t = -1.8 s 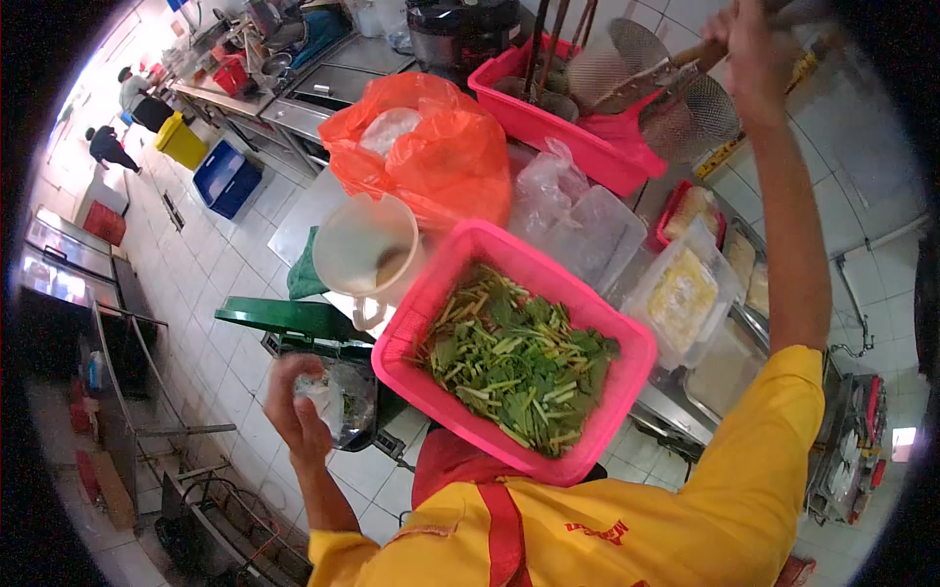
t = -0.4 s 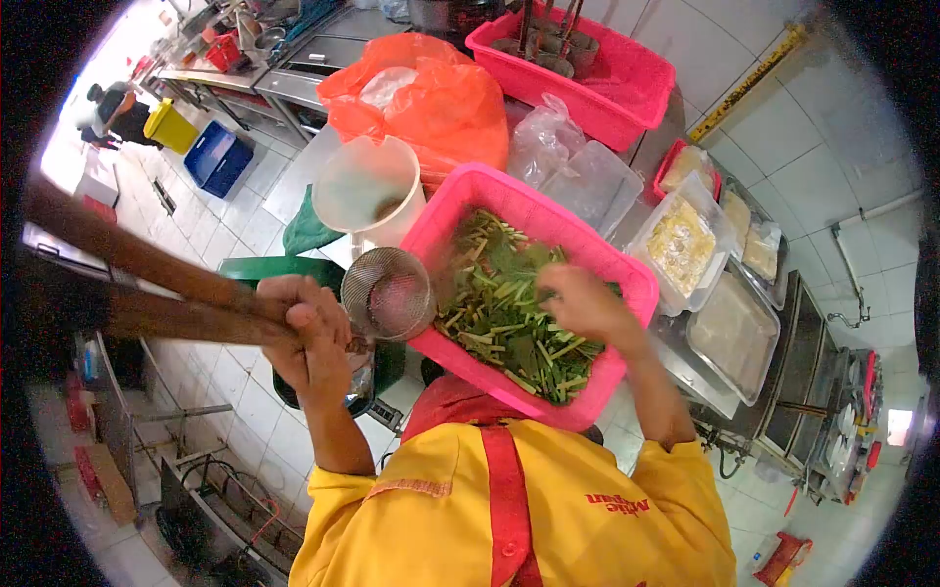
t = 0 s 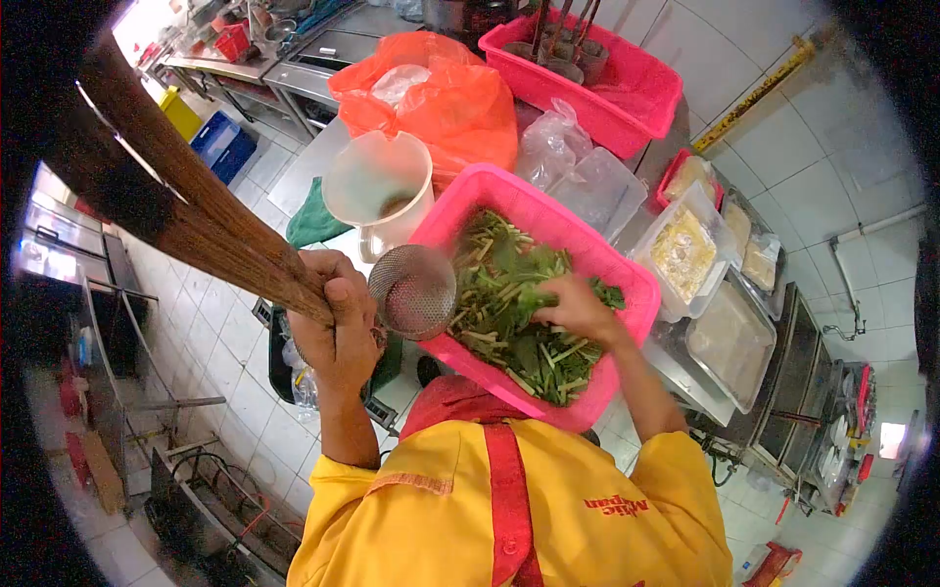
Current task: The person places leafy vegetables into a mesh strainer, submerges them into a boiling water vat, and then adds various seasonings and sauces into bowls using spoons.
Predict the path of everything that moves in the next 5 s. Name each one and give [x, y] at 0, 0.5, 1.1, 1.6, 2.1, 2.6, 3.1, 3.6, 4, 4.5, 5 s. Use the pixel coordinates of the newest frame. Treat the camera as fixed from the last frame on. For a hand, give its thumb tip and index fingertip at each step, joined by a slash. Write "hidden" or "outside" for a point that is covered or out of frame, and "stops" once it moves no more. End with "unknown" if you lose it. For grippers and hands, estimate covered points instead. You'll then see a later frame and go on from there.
pair of wooden-handled mesh strainers: [399, 296] [404, 296] [449, 299] [405, 310] [391, 309] [395, 308] [405, 308] [434, 303] [432, 300] [434, 300] [474, 306]
handful of leafy greens: [543, 293] [524, 334] [515, 264] [430, 316] [417, 313] [419, 312] hidden hidden hidden hidden hidden
handful of leafy greens: hidden hidden hidden hidden hidden hidden hidden hidden hidden [595, 303] [584, 281]
left hand: [341, 281]/[339, 274] [344, 266]/[361, 284] [426, 260]/[416, 259] [336, 288]/[337, 275] [305, 304]/[316, 291] [328, 296]/[332, 284] [341, 266]/[358, 273] [335, 277]/[346, 282] [324, 278]/[340, 286] [331, 263]/[347, 273] [446, 238]/[446, 227]
right hand: [541, 319]/[537, 309] [536, 356]/[522, 332] [556, 281]/[527, 248] [534, 246]/[522, 232] [493, 215]/[494, 212] [508, 226]/[505, 222] [462, 279]/[434, 261] [598, 315]/[587, 291] [622, 309]/[627, 306] [594, 313]/[589, 301] [603, 280]/[588, 253]

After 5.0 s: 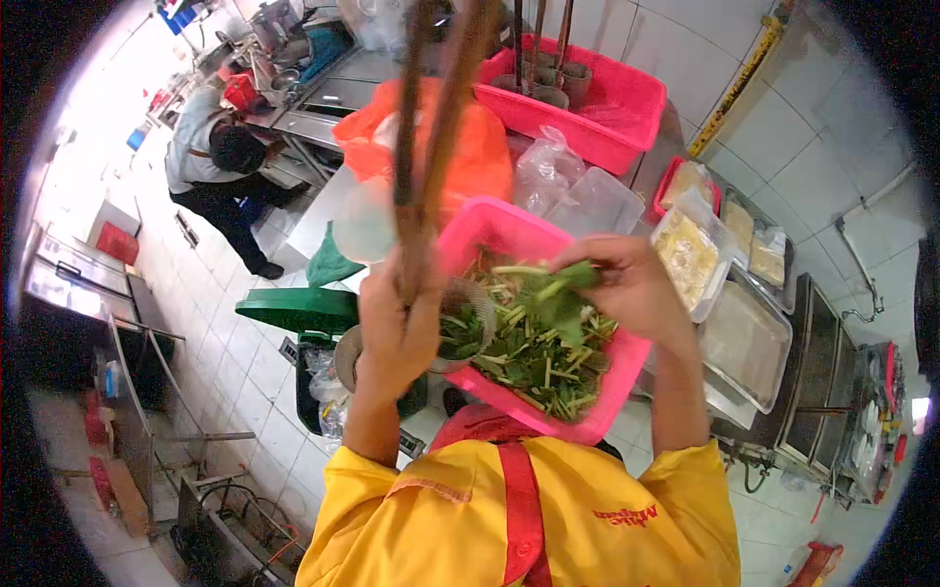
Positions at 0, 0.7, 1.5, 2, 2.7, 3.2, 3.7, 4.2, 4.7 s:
pair of wooden-handled mesh strainers: [455, 323] [430, 269] [449, 288] [449, 290] [420, 290] [420, 290] [410, 288] [418, 294] [413, 285]
handful of leafy greens: [558, 293] [446, 261] [461, 290] hidden hidden hidden hidden hidden hidden
handful of leafy greens: hidden hidden hidden [501, 251] [432, 287] [432, 288] [421, 286] hidden hidden
left hand: [426, 266]/[427, 258] [270, 270]/[308, 253] [384, 193]/[405, 217] [406, 193]/[417, 216] [327, 226]/[354, 228] [337, 221]/[364, 229] [331, 223]/[361, 230] [335, 218]/[360, 225] [324, 220]/[357, 227]
right hand: [577, 291]/[557, 267] [600, 305]/[593, 300] [555, 287]/[543, 277] [510, 252]/[490, 244] [559, 271]/[556, 269] [480, 217]/[477, 211] [535, 275]/[533, 272] [453, 245]/[449, 239] [493, 270]/[488, 258]

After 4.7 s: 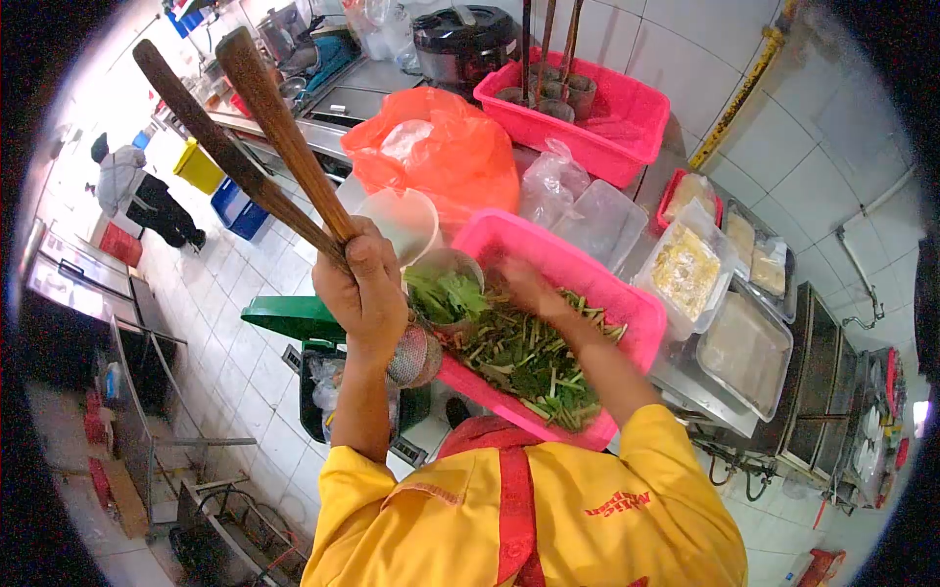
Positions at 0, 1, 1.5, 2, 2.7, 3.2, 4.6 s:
pair of wooden-handled mesh strainers: [430, 298] [427, 302] [425, 302] [428, 301] [434, 299] [454, 306] [427, 312]
handful of leafy greens: hidden hidden hidden [521, 258] [494, 278] [464, 300] hidden
left hand: [346, 233]/[375, 240] [352, 233]/[377, 239] [360, 236]/[371, 234] [368, 234]/[372, 233] [384, 227]/[385, 227] [341, 244]/[357, 249] [349, 227]/[367, 227]
right hand: [499, 281]/[495, 270] [513, 244]/[508, 241] [467, 345]/[454, 320] [526, 244]/[522, 236] [454, 291]/[448, 285] [576, 323]/[570, 304] [608, 315]/[607, 300]

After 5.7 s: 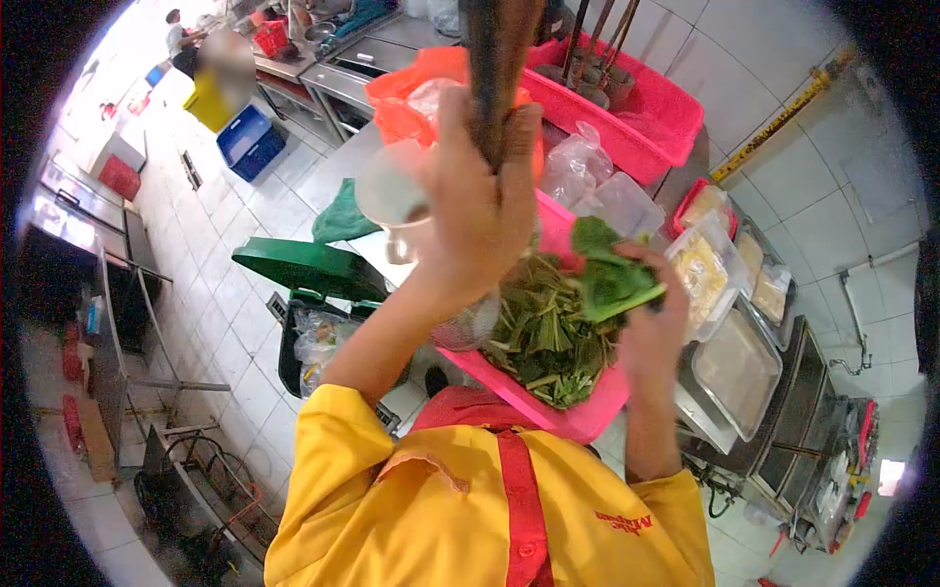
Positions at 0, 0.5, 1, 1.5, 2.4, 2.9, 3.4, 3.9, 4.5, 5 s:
pair of wooden-handled mesh strainers: [473, 311] [489, 323] [527, 245] [535, 249] [561, 259] [523, 254] [524, 256] [529, 252] [491, 298] [527, 257]
handful of leafy greens: [611, 273] [562, 283] [494, 297] [500, 305] hidden hidden hidden hidden hidden hidden
handful of leafy greens: hidden hidden hidden hidden hidden hidden hidden [544, 310] [482, 309] [487, 298]
left hand: [524, 109]/[505, 112] [611, 157]/[588, 129] [503, 139]/[480, 132] [523, 156]/[494, 139] [574, 182]/[551, 159] [515, 149]/[494, 141] [517, 154]/[497, 153] [529, 151]/[506, 135] [551, 160]/[531, 140] [532, 138]/[510, 131]
right hand: [619, 286]/[620, 252] [480, 320]/[465, 300] [556, 352]/[565, 318] [568, 365]/[575, 322] [466, 297]/[448, 279] [532, 374]/[543, 367] [513, 321]/[508, 285] [566, 333]/[559, 300] [513, 328]/[498, 290] [525, 352]/[506, 325]

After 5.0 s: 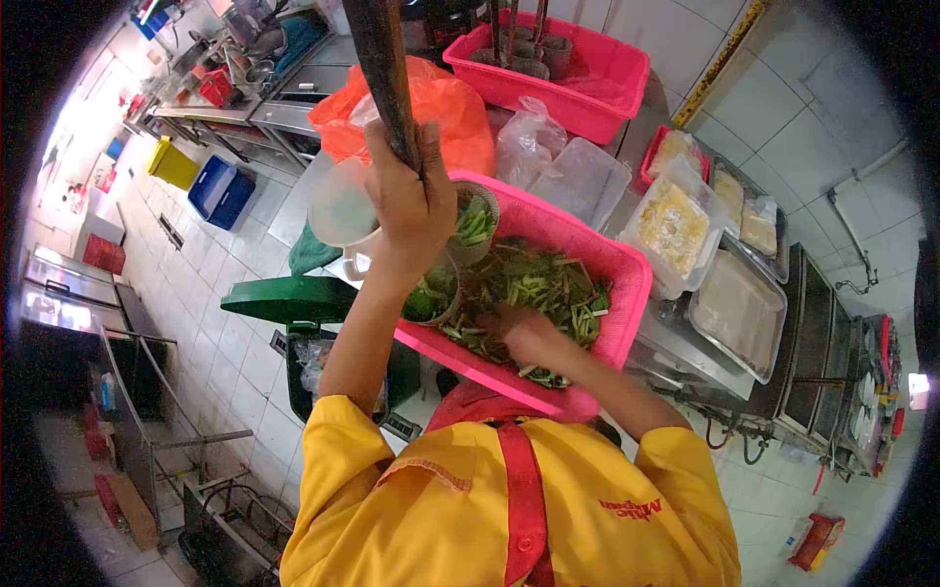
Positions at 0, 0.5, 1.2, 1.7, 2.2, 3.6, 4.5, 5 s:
pair of wooden-handled mesh strainers: [458, 245] [451, 252] [455, 247] [443, 247] [513, 247] [468, 252] [461, 233] [454, 241]
handful of leafy greens: hidden hidden hidden hidden hidden [561, 262] [436, 278] [427, 289]
left hand: [432, 128]/[413, 128] [416, 136]/[401, 141] [425, 141]/[406, 139] [409, 144]/[396, 145] [471, 156]/[454, 152] [433, 150]/[418, 145] [412, 123]/[396, 123] [410, 127]/[396, 133]
right hand: [512, 338]/[488, 315] [571, 301]/[553, 284] [544, 256]/[533, 237] [553, 239]/[547, 229] [413, 284]/[400, 265] [561, 272]/[566, 252] [524, 275]/[529, 272] [535, 254]/[534, 250]

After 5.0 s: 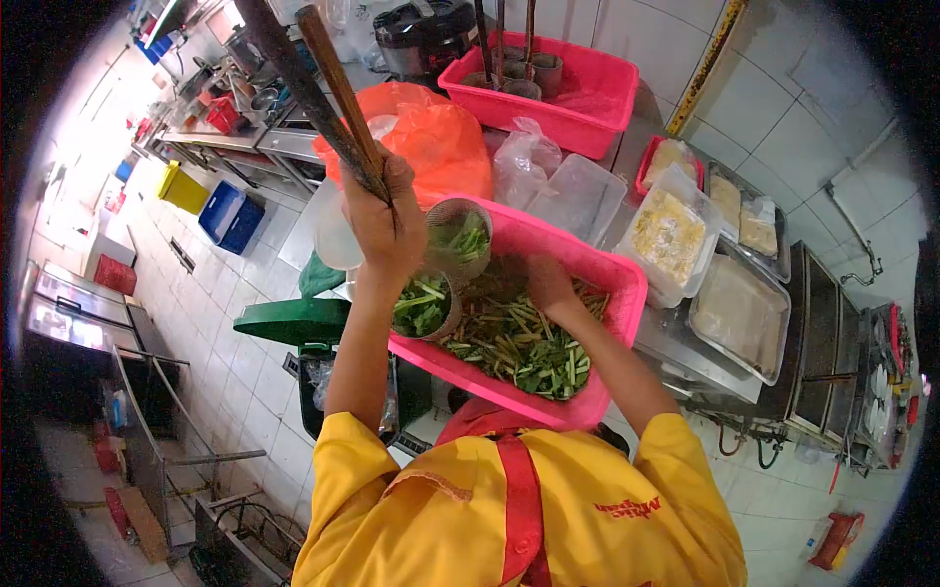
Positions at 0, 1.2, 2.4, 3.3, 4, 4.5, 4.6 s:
pair of wooden-handled mesh strainers: [444, 260] [444, 259] [500, 260] [443, 258] [435, 264] [464, 269] [466, 277]
left hand: [398, 159]/[386, 164] [409, 157]/[395, 155] [480, 184]/[470, 177] [383, 162]/[375, 164] [383, 170]/[373, 175] [442, 180]/[436, 183] [469, 191]/[462, 194]
right hand: [534, 271]/[533, 266] [497, 286]/[486, 271] [444, 313]/[436, 301] [572, 332]/[560, 322] [500, 318]/[494, 304] [515, 250]/[507, 225] [494, 255]/[485, 239]

